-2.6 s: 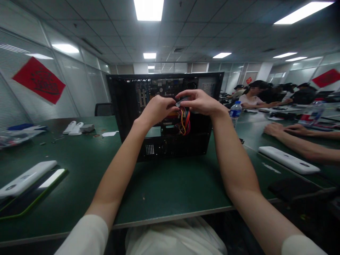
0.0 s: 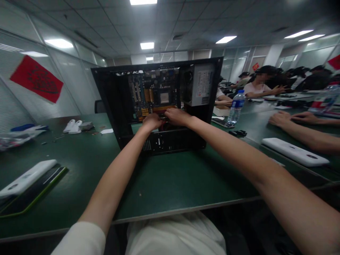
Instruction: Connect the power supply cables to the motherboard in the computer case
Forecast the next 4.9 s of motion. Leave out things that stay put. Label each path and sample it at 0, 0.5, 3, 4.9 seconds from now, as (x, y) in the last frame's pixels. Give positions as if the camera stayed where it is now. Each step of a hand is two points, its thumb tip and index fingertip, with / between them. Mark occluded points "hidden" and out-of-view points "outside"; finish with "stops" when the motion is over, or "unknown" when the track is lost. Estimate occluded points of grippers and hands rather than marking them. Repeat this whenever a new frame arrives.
smartphone in green-edged case: (37, 191) (37, 191) (41, 181) (37, 184)
left hand: (163, 121)/(160, 123) (163, 122)/(161, 124) (37, 189)/(28, 180) (39, 192)/(27, 179)

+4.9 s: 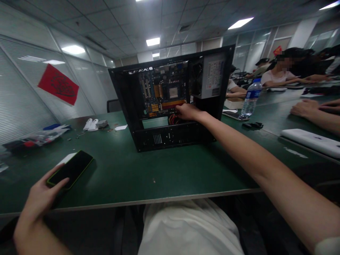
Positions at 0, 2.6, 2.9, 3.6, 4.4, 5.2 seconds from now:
smartphone in green-edged case: (70, 170) (87, 148) (89, 147) (93, 144) (91, 146) (95, 156)
left hand: (72, 176)/(62, 167) (86, 155)/(87, 147) unknown

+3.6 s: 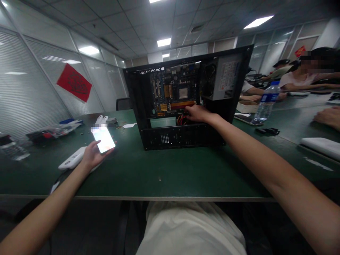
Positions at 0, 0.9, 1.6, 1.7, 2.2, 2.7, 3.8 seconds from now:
smartphone in green-edged case: (103, 139) (101, 140) (104, 150) (105, 151) (107, 150) (108, 150) (105, 150)
left hand: (103, 143)/(107, 136) (97, 137)/(106, 135) unknown

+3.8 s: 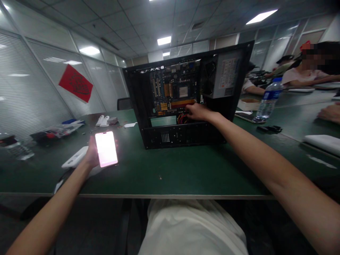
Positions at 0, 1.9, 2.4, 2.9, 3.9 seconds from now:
smartphone in green-edged case: (106, 149) hidden hidden (79, 154) (93, 148)

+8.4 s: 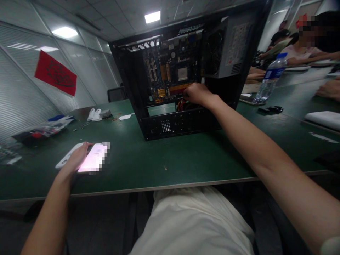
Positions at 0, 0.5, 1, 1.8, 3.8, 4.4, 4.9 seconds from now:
right hand: (185, 96)/(185, 96) (185, 95)/(185, 97) (185, 94)/(184, 95) (185, 95)/(185, 96) (172, 110)/(174, 111) (177, 91)/(182, 100) (181, 89)/(183, 98)

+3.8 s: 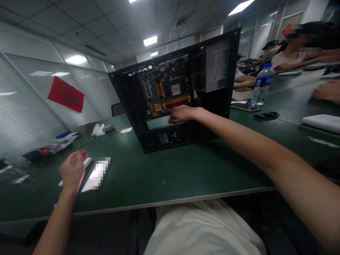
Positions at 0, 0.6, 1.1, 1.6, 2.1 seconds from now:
multicolored power supply cable bundle: (173, 119) (178, 115) (181, 115) (179, 113) (182, 112)
right hand: (170, 122)/(172, 122) (174, 104)/(179, 111) (177, 102)/(180, 109) (183, 120)/(186, 120) (175, 81)/(179, 91)

